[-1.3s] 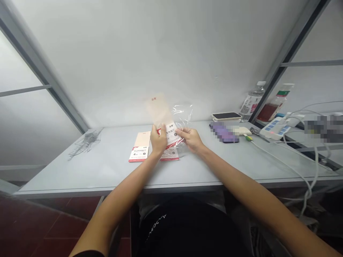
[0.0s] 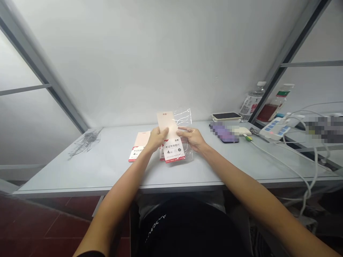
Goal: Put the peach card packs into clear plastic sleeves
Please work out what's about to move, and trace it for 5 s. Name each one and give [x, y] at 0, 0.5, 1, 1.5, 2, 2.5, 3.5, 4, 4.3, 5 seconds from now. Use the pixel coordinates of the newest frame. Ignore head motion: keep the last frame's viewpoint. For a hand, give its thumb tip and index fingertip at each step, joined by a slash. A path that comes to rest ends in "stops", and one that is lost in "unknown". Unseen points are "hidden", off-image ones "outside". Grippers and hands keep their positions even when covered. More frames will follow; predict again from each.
peach card pack with red and white label: [170, 136] [174, 137] [176, 132] [180, 130] [179, 128] [177, 131] [176, 131] [176, 131] [176, 131] [170, 143]
clear plastic sleeve: [183, 135] [182, 135] [178, 132] [179, 130] [179, 127] [177, 130] [176, 131] [176, 131] [176, 130] [170, 142]
left hand: [170, 128]/[169, 133] [173, 127]/[172, 126] [177, 134]/[171, 137] [174, 130]/[173, 133] [159, 119]/[170, 125] [172, 126]/[173, 133] [173, 127]/[173, 134] [173, 129]/[172, 135] [174, 130]/[173, 135] [168, 140]/[163, 145]
right hand: [176, 132]/[177, 128] [176, 134]/[175, 131] [177, 132]/[177, 130] [178, 130]/[179, 128] [177, 131]/[176, 131] [177, 134]/[175, 131] [176, 136]/[174, 133] [176, 138]/[174, 133] [176, 138]/[173, 132] [175, 141]/[175, 138]

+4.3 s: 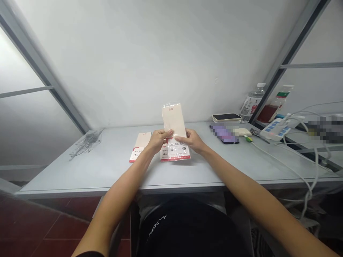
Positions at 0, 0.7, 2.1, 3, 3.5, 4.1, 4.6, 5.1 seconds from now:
peach card pack with red and white label: [176, 132] [170, 143] [169, 154] stops
peach card pack with red and white label: [141, 146] [141, 146] [143, 146] [141, 144] [145, 134] [182, 138] [168, 130] [170, 125]
clear plastic sleeve: [176, 131] [170, 142] [169, 154] stops
clear plastic sleeve: hidden hidden [197, 143] [198, 140] [199, 138] [187, 124] [181, 126] [184, 136]
left hand: [174, 131]/[173, 136] [168, 141]/[163, 146] [144, 142]/[136, 140] [146, 140]/[133, 132] [144, 126]/[143, 122] [179, 134]/[182, 126] [162, 125]/[164, 120] [174, 129]/[170, 128]
right hand: [176, 139]/[173, 133] [175, 141]/[175, 139] [188, 140]/[195, 139] [191, 135]/[195, 140] [199, 123]/[198, 123] [187, 123]/[186, 125] [184, 121]/[182, 127] [177, 130]/[180, 130]

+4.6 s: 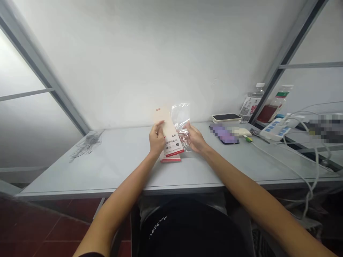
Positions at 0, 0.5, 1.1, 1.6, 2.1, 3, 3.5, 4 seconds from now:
peach card pack with red and white label: [169, 132] [170, 127] [162, 126] [165, 125] [163, 126] [167, 127] [170, 133] [172, 135]
clear plastic sleeve: [182, 127] [185, 138] [184, 130] [185, 130] [184, 127] [184, 129] [187, 129] [186, 131]
left hand: [163, 127]/[164, 122] [174, 130]/[171, 129] [173, 131]/[171, 129] [173, 133]/[172, 131] [173, 130]/[172, 128] [176, 134]/[176, 130] [179, 140]/[179, 135] [177, 137]/[179, 135]
right hand: [185, 123]/[182, 128] [178, 132]/[180, 131] [179, 131]/[180, 132] [183, 128]/[182, 129] [181, 131]/[178, 125] stops

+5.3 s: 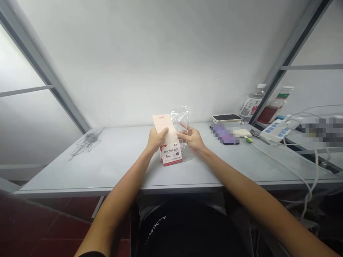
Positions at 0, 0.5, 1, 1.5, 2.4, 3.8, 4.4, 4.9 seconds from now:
peach card pack with red and white label: [167, 140] [170, 141] [177, 133] [178, 129] [178, 133] [176, 135] [171, 143] [172, 144]
clear plastic sleeve: [182, 133] [181, 138] [183, 134] [179, 130] [178, 132] [176, 134] [171, 143] [172, 144]
left hand: [169, 128]/[169, 128] [173, 130]/[169, 126] [177, 135]/[175, 138] [172, 128]/[173, 132] [173, 128]/[174, 135] [173, 129]/[169, 138] [165, 138]/[158, 142] [172, 135]/[165, 142]
right hand: [177, 134]/[179, 122] [173, 139]/[172, 132] [180, 131]/[180, 129] [178, 133]/[177, 130] [177, 136]/[174, 134] [176, 133]/[174, 134] [176, 141]/[177, 137] [174, 140]/[176, 146]

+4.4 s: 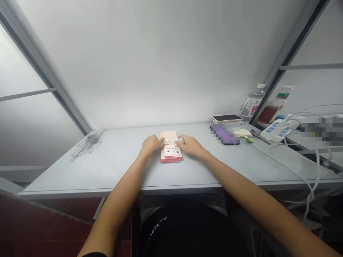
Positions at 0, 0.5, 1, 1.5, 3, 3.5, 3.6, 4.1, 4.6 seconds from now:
peach card pack with red and white label: [171, 144] [172, 145] [171, 145] [178, 138] [177, 143] [177, 145] [177, 145] [177, 144] [180, 137]
clear plastic sleeve: [171, 144] [172, 145] [171, 145] [178, 138] [177, 143] [178, 145] [178, 145] [177, 144] [179, 135]
left hand: [165, 139]/[158, 143] [172, 136]/[165, 143] [169, 140]/[162, 144] [174, 135]/[169, 141] [173, 134]/[170, 141] [172, 136]/[170, 143] [172, 136]/[170, 143] [170, 131]/[169, 139] [166, 132]/[165, 134]
right hand: [176, 142]/[177, 138] [174, 141]/[176, 147] [176, 141]/[178, 145] [176, 134]/[175, 136] [174, 138]/[173, 139] [174, 139]/[172, 140] [174, 140]/[172, 141] [175, 138]/[171, 139] [177, 135]/[176, 134]

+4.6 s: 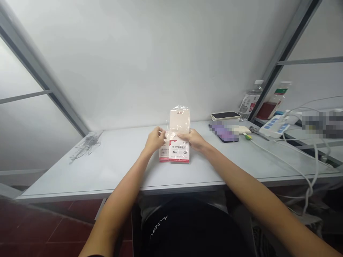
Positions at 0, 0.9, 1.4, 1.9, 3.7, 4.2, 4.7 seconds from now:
peach card pack with red and white label: [164, 151] [164, 151] [164, 151] [164, 151] [176, 140] [177, 144] [178, 137]
peach card pack with red and white label: [180, 136] [174, 133] [143, 145] hidden [139, 147] stops
clear plastic sleeve: [164, 151] [164, 151] [164, 151] [164, 151] [176, 139] [175, 143] [176, 136]
clear plastic sleeve: [178, 133] [181, 135] [200, 143] [199, 144] hidden hidden hidden
left hand: [165, 132]/[164, 134] [168, 127]/[166, 133] [138, 140]/[136, 139] unknown
right hand: [176, 135]/[175, 133] [178, 129]/[178, 131] [193, 137]/[198, 131] [194, 136]/[201, 130] [173, 137]/[171, 137] [174, 141]/[171, 141] [175, 134]/[173, 135]

